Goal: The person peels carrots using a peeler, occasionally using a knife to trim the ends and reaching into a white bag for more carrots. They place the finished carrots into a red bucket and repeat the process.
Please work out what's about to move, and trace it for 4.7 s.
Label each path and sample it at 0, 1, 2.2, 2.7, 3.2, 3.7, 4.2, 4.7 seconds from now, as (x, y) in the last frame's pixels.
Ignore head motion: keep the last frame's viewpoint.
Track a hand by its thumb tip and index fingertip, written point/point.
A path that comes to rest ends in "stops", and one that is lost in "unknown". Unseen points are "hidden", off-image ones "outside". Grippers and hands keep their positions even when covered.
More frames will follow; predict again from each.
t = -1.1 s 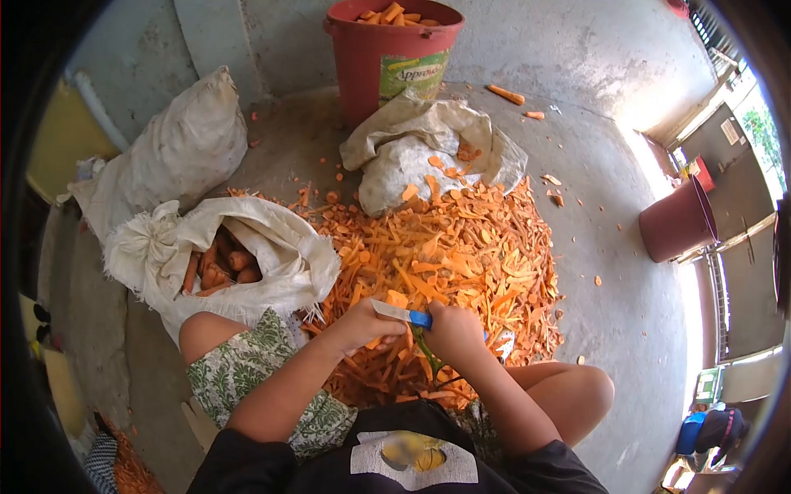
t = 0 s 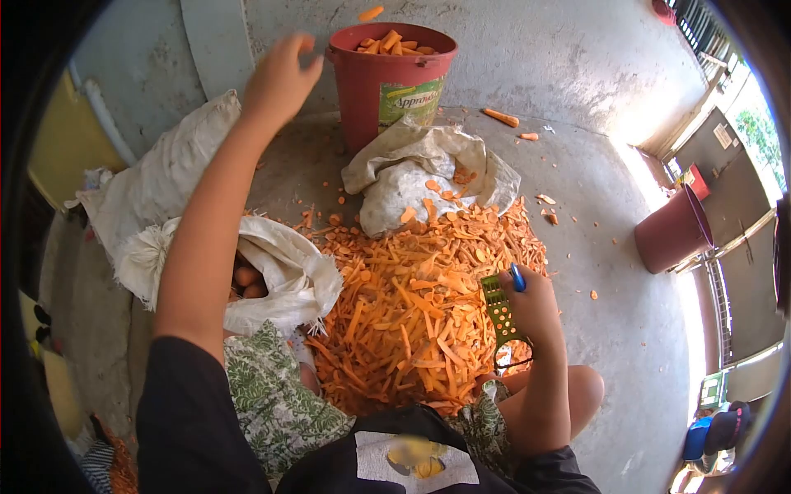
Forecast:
thick carrot: hidden hidden hidden hidden hidden hidden (253, 228) (359, 289)
blue-handled knife: (517, 277) (497, 259) (493, 262) (489, 265) (489, 264) (499, 263) (498, 277) (500, 307)
green grater-style peeler: (502, 316) (493, 288) (490, 288) (486, 288) (486, 287) (495, 289) (495, 308) (482, 354)
left hand: (316, 57)/(307, 40) (262, 269)/(262, 273) unknown
right hand: (503, 275)/(511, 287) (488, 258)/(499, 264) (486, 263)/(495, 270) (483, 266)/(491, 272) (482, 264)/(490, 270) (492, 263)/(502, 269) (495, 283)/(499, 278) (476, 315)/(472, 323)

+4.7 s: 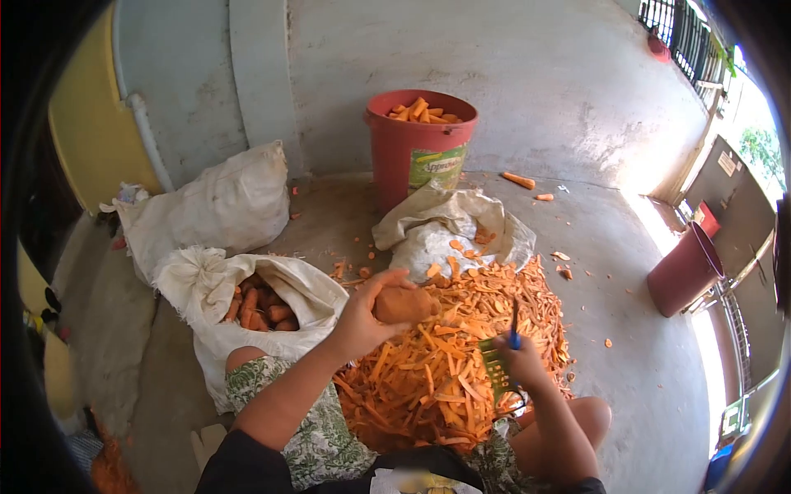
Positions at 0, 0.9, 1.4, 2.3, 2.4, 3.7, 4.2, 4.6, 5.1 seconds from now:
thick carrot: (404, 305) (442, 337) (445, 332) (431, 338) (430, 336) (448, 373) (441, 364) (439, 361) (450, 376)
blue-handled knife: (514, 333) (458, 350) (460, 347) (472, 347) (482, 341) (513, 299) (480, 306) (480, 313) (510, 300)
green grater-style peeler: (499, 374) (466, 381) (463, 375) (471, 374) (478, 368) (486, 310) (455, 322) (449, 333) (483, 313)
left hand: (411, 324)/(411, 276) (446, 351)/(439, 328) (446, 349)/(445, 319) (446, 355)/(444, 333) (439, 338)/(442, 335) (445, 339)/(462, 356) (437, 335)/(455, 349) (430, 334)/(451, 346) (449, 346)/(467, 362)
right hand: (494, 340)/(490, 349) (464, 358)/(472, 356) (463, 352)/(469, 350) (471, 355)/(478, 361) (475, 346)/(481, 353) (504, 292)/(499, 305) (474, 297)/(474, 308) (468, 303)/(464, 319) (502, 293)/(499, 305)

